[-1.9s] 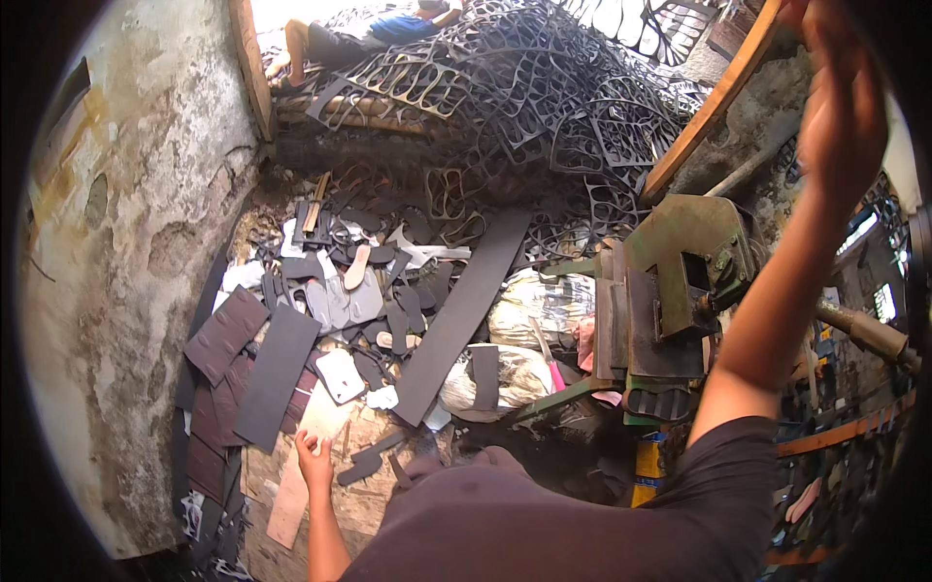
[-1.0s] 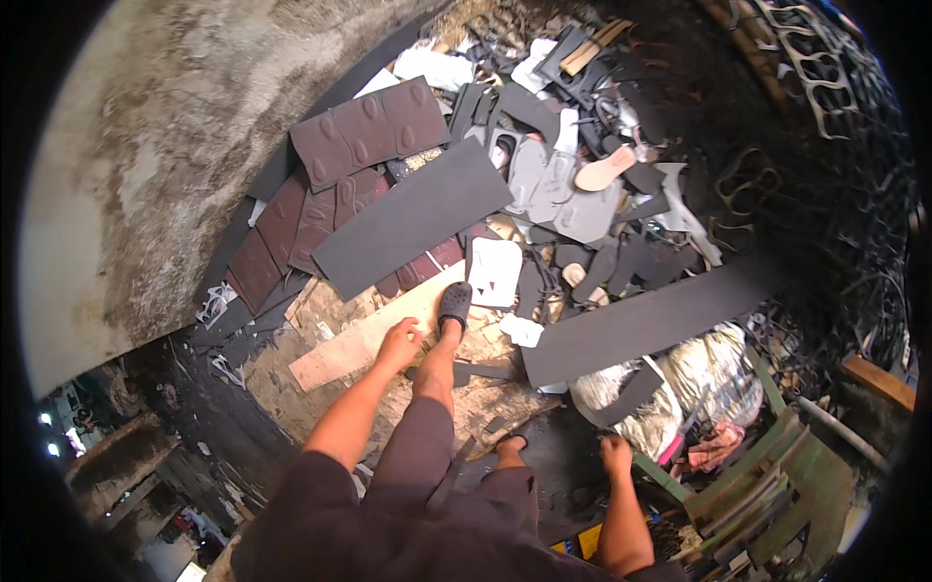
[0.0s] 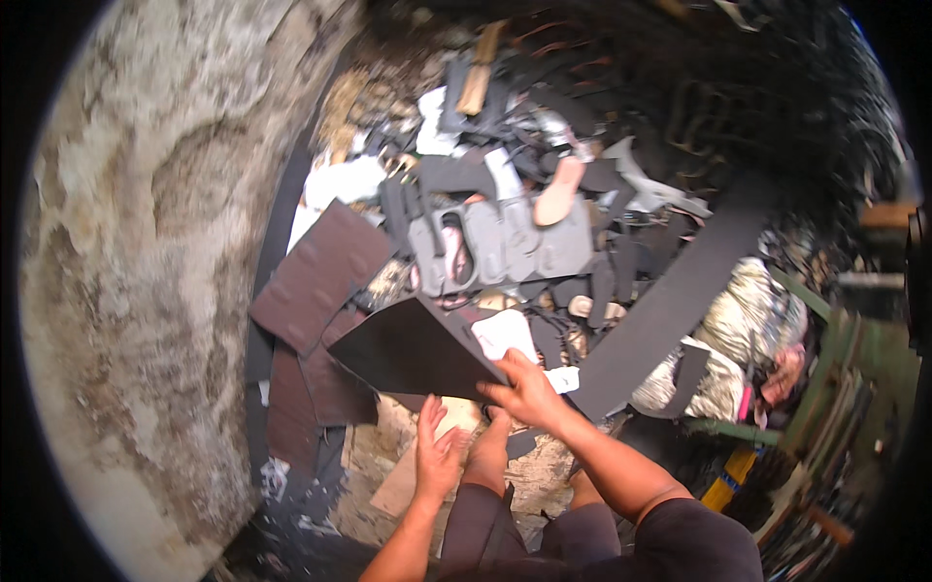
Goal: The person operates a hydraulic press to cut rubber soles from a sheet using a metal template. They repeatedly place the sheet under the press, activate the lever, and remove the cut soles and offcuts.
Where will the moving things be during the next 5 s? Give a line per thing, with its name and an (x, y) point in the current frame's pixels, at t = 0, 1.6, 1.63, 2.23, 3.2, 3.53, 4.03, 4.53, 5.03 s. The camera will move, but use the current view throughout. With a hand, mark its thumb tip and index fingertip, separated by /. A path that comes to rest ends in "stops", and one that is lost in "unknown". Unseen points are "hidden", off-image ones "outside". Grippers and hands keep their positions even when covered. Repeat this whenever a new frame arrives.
dark grey rubber sheet: (415, 352) (803, 462) (802, 459) (758, 407) (771, 451) (799, 466) (811, 474) (812, 482) (819, 482)
dark metal sole die: hidden (801, 486) (801, 486) (795, 489) (854, 454) (847, 463) stops
rusty metal sole die: hidden (839, 429) (839, 429) (839, 429) (839, 429) (832, 427) (839, 478) (795, 443) (795, 455)
left hand: (468, 438)/(434, 406) (775, 412)/(765, 384) (782, 403)/(768, 375) (772, 415)/(764, 376) (751, 479)/(745, 455) (788, 446)/(780, 426) (792, 445)/(787, 439) (797, 449)/(789, 438) (823, 433)/(818, 407)
right hand: (486, 392)/(486, 361) (793, 481)/(795, 478) (790, 476)/(794, 476) (790, 484)/(784, 486) (840, 443)/(838, 444) (828, 441)/(826, 443) (819, 504)/(829, 494) (779, 482)/(794, 476) (773, 492)/(799, 481)

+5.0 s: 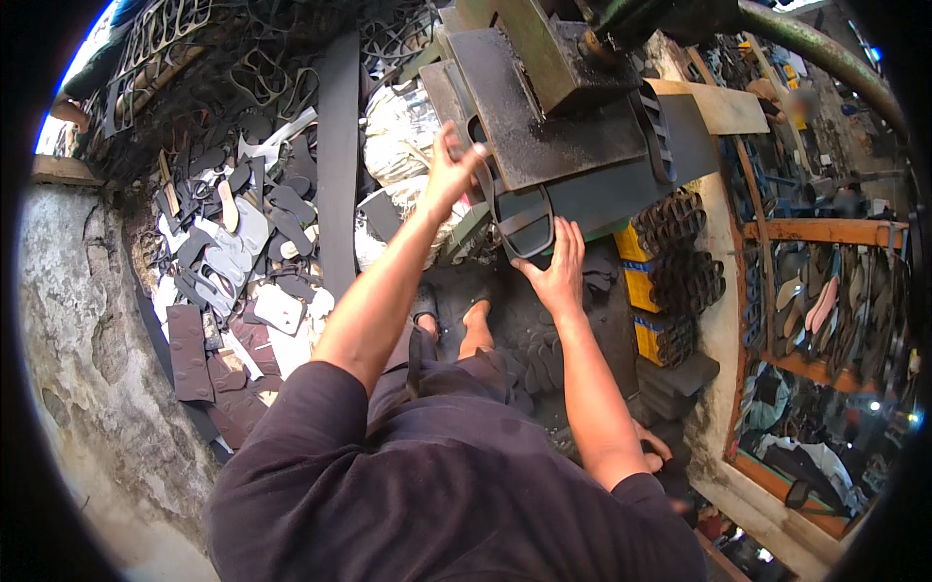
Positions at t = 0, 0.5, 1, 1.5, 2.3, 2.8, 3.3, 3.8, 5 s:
dark grey rubber sheet: (604, 192) (597, 192) (602, 190) (634, 115) (648, 104) (648, 104) (648, 104) (573, 188) (592, 185)
rusty metal sole die: (513, 196) (515, 200) (513, 192) (547, 185) hidden hidden hidden (405, 200) (654, 119)
long metal press lever: (837, 65) (837, 65) (837, 65) (837, 65) (740, 132) (681, 171) (739, 121) (816, 46) (816, 46)
left hand: (482, 143)/(460, 129) (473, 124)/(471, 115) (469, 118)/(472, 119) (347, 186)/(343, 180) unknown
right hand: (516, 261)/(560, 217) (519, 260)/(554, 222) (540, 257)/(564, 221) (557, 196)/(579, 174) unknown

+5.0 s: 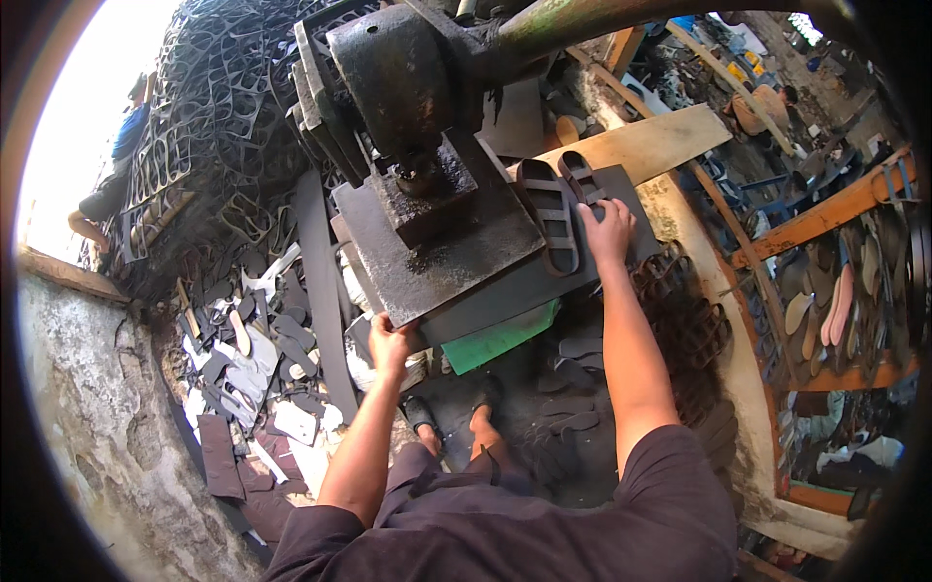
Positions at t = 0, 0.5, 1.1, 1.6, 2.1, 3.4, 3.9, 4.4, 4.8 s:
dark grey rubber sheet: (510, 291) (461, 323) (467, 327) (471, 327) (525, 277) (540, 195) (540, 195) (464, 318) (479, 334)
rusty metal sole die: (585, 189) (543, 252) (430, 300) (433, 314) (483, 302) hidden hidden (371, 336) (409, 349)
long metal press lever: (626, 12) (626, 12) (626, 12) (626, 12) (626, 12) (569, 251) (592, 176) outside outside
left hand: (416, 316)/(403, 312) (385, 342)/(383, 341) (377, 326)/(380, 316) (379, 331)/(374, 314) (376, 290)/(374, 276) (594, 346)/(615, 329) (414, 330)/(410, 318) (365, 333)/(347, 324) (413, 405)/(337, 328)
right hand: (573, 222)/(604, 200) (501, 345)/(519, 308) (403, 371)/(415, 340) (443, 389)/(445, 356) (489, 325)/(508, 286) (568, 339)/(608, 328) unknown

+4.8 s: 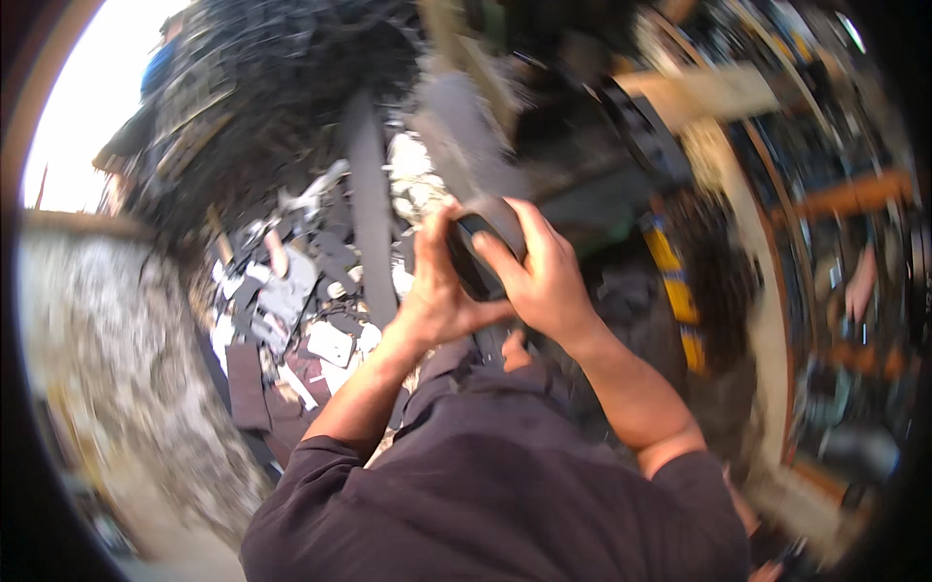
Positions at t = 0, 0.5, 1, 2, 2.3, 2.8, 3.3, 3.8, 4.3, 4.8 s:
dark grey rubber sheet: (582, 204) (582, 204) (582, 204) (547, 228) (482, 240) (525, 233) (562, 218) (561, 217) (566, 214) (624, 123)
dark metal sole die: (638, 128) (638, 128) (638, 128) (632, 115) (514, 216) (453, 234) (496, 215) (496, 215) (506, 218) (550, 203)
rusty metal sole die: (485, 247) (546, 343) (513, 265) (645, 90) stops
cut black rubber sole: (473, 247) (575, 347) hidden hidden hidden hidden hidden hidden hidden hidden
left hand: (505, 293)/(443, 202) (546, 371)/(569, 311) (543, 304)/(509, 235) (459, 234)/(450, 229) (433, 256)/(432, 248) (450, 246)/(450, 241) (482, 207)/(457, 179) (481, 206)/(458, 179) (485, 204)/(465, 178) (434, 199)/(429, 193)
right hand: (481, 248)/(498, 202) (595, 331)/(588, 316) (588, 327)/(598, 325) (632, 149)/(644, 137) (521, 304)/(546, 241) (464, 288)/(480, 245) (516, 278)/(548, 235) (519, 276)/(548, 233) (535, 270)/(561, 229) (557, 217)/(583, 190)

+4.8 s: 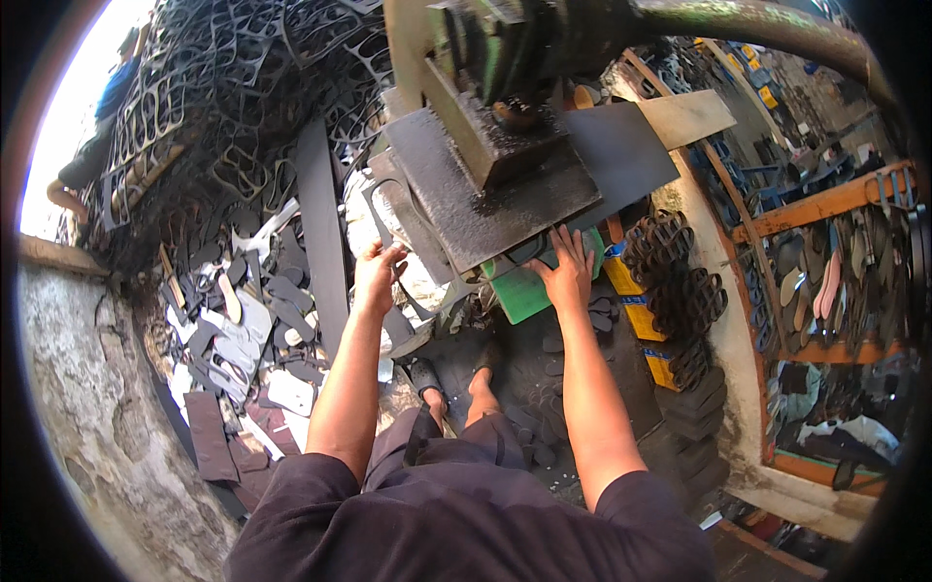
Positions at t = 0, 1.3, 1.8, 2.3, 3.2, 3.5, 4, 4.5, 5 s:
dark grey rubber sheet: (594, 163) (620, 136) (620, 136) (529, 275) (544, 248) (544, 248) (544, 248) (544, 248) (517, 256)
dark metal sole die: (521, 250) hidden hidden (421, 302) (414, 365) (501, 363) (473, 341) (463, 337) (635, 233)
long metal press lever: (772, 26) (608, 202) (684, 121) (763, 25) stops
cut black rubber sole: hidden hidden hidden hidden (413, 345) (533, 334) (522, 412) hidden hidden
left hand: (399, 247)/(392, 239) (635, 286)/(645, 275) (444, 278)/(451, 258) (434, 279)/(394, 281) (416, 386)/(349, 302) (519, 370)/(528, 320) (481, 342)/(482, 284) (469, 351)/(465, 295) (433, 289)/(399, 276)
right hand: (527, 263)/(553, 234) (605, 292)/(639, 284) unknown

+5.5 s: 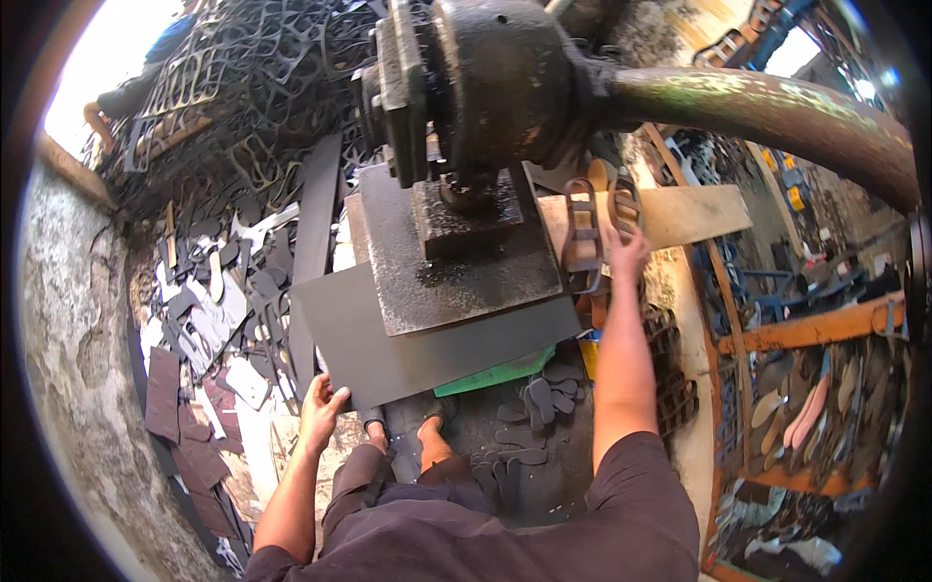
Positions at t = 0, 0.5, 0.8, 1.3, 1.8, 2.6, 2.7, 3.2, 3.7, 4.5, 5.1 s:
dark grey rubber sheet: (422, 349) (441, 346) (452, 343) (440, 346) (433, 347) (459, 338) (483, 334) (556, 265) (605, 279) stops
rusty metal sole die: (626, 215) (567, 313) (368, 326) (375, 323) (379, 325) (412, 323) (439, 333) (466, 327) hidden hidden hidden
long metal press lever: (786, 113) (786, 113) (786, 113) (786, 113) (786, 113) (786, 113) (786, 113) (786, 113) (786, 113) (566, 278) hidden
left hand: (349, 391)/(339, 375) (365, 345)/(362, 337) (359, 315)/(367, 310) (359, 313)/(363, 302) (364, 315)/(361, 298) (390, 309)/(385, 290) (376, 300)/(368, 286) (337, 268)/(349, 261) (391, 203)/(383, 164) (587, 391)/(595, 376) (387, 353)/(383, 337)
right hand: (606, 232)/(635, 223) (537, 371)/(556, 349) (366, 379)/(383, 365) (379, 380)/(409, 349) (406, 395)/(420, 362) (445, 388)/(469, 356) (460, 381)/(485, 350) (479, 344)/(509, 314) (534, 312)/(559, 301) (546, 391)/(584, 388) unknown

